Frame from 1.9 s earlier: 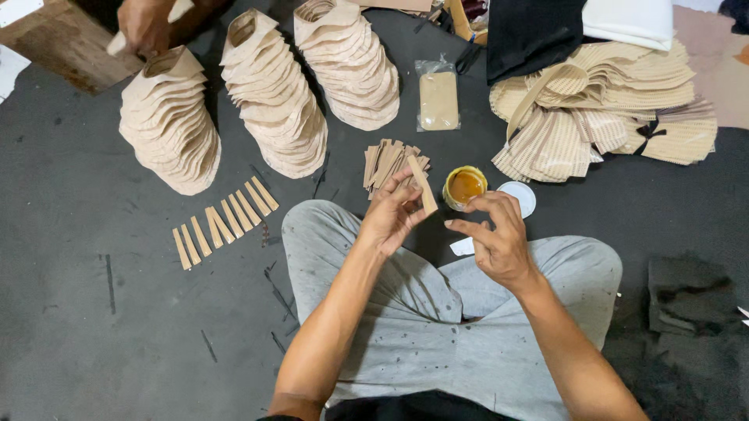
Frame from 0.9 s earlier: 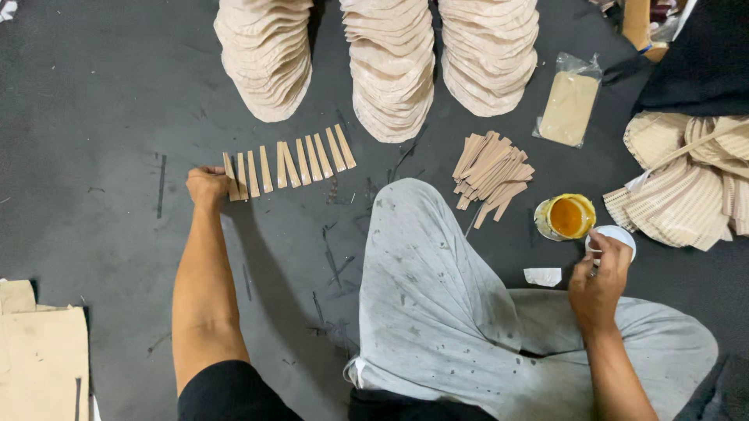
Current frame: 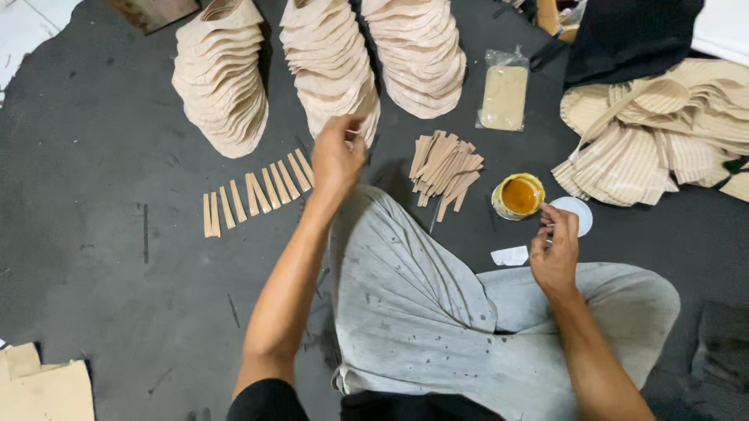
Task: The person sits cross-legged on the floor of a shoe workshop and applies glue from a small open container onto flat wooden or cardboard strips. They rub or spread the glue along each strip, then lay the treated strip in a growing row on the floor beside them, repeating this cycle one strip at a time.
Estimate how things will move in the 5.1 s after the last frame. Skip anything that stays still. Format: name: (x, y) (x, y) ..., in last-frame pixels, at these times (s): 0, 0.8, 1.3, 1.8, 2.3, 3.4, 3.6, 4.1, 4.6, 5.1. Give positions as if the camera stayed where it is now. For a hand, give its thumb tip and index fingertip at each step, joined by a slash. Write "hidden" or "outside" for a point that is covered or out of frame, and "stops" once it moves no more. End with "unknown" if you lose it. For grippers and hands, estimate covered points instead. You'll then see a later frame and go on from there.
flat tan strip: hidden hidden hidden hidden (482, 191) (489, 208) (488, 207) (489, 207) (498, 213) (493, 201)
left hand: (357, 141)/(358, 124) (456, 193)/(457, 182) (459, 187)/(457, 177) (461, 177)/(458, 171) (470, 192)/(461, 168) (483, 221)/(487, 200) (481, 219)/(485, 195) (482, 221)/(488, 190) (490, 226)/(498, 192) (485, 210)/(490, 181)
right hand: (545, 233)/(543, 204) (533, 232)/(542, 203) (534, 235)/(541, 205) (533, 234)/(541, 205) (522, 220)/(548, 190) (531, 223)/(515, 199) (531, 218)/(519, 199) (533, 219)/(522, 209) (528, 220)/(510, 184) (529, 235)/(505, 210)

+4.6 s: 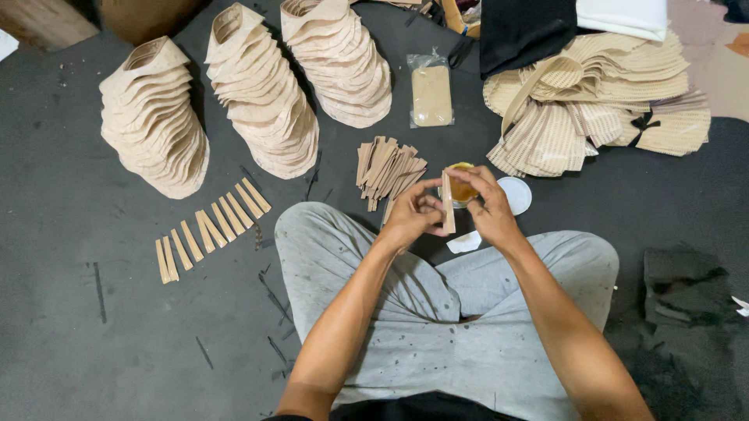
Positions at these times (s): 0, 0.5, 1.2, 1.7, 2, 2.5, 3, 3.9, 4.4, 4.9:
flat tan strip: (448, 202) (441, 191) (432, 189) (446, 213) (438, 201) (439, 197) (445, 199) (357, 148) (258, 182) (266, 189)
left hand: (443, 216)/(444, 183) (434, 201)/(435, 174) (435, 197)/(435, 187) (443, 219)/(446, 206) (436, 207)/(436, 194) (436, 206)/(435, 188) (441, 209)/(443, 182) (359, 160)/(346, 142) (260, 179)/(251, 175) (259, 186)/(255, 186)
right hand: (474, 203)/(449, 173) (477, 216)/(449, 197) (451, 198)/(470, 166) (462, 194)/(473, 157) (482, 199)/(467, 178) (483, 202)/(474, 196) (473, 198)/(449, 171) (497, 220)/(476, 196) (499, 215)/(493, 183) (498, 215)/(496, 183)

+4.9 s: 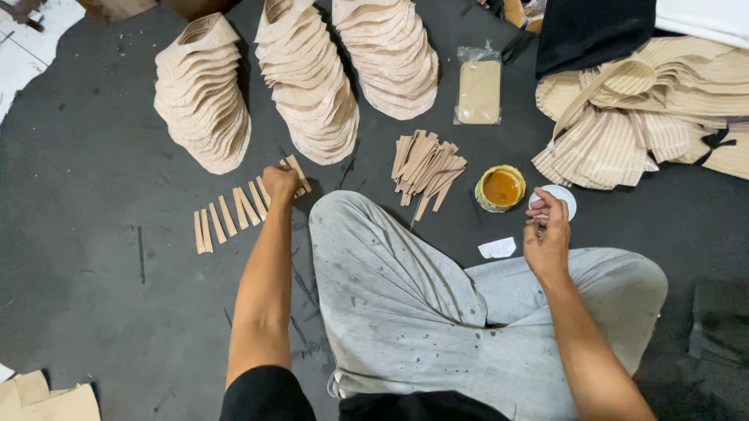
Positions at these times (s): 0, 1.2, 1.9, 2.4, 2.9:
flat tan strip: hidden hidden (479, 229) (479, 220) (464, 202)
left hand: (293, 168)/(289, 168) (439, 187)/(442, 182) (477, 233)/(478, 223) (471, 225)/(475, 213) (458, 210)/(461, 192)
right hand: (534, 225)/(536, 191) (517, 225)/(518, 192) (499, 213)/(514, 184) (492, 202)/(505, 174) (515, 212)/(501, 190)

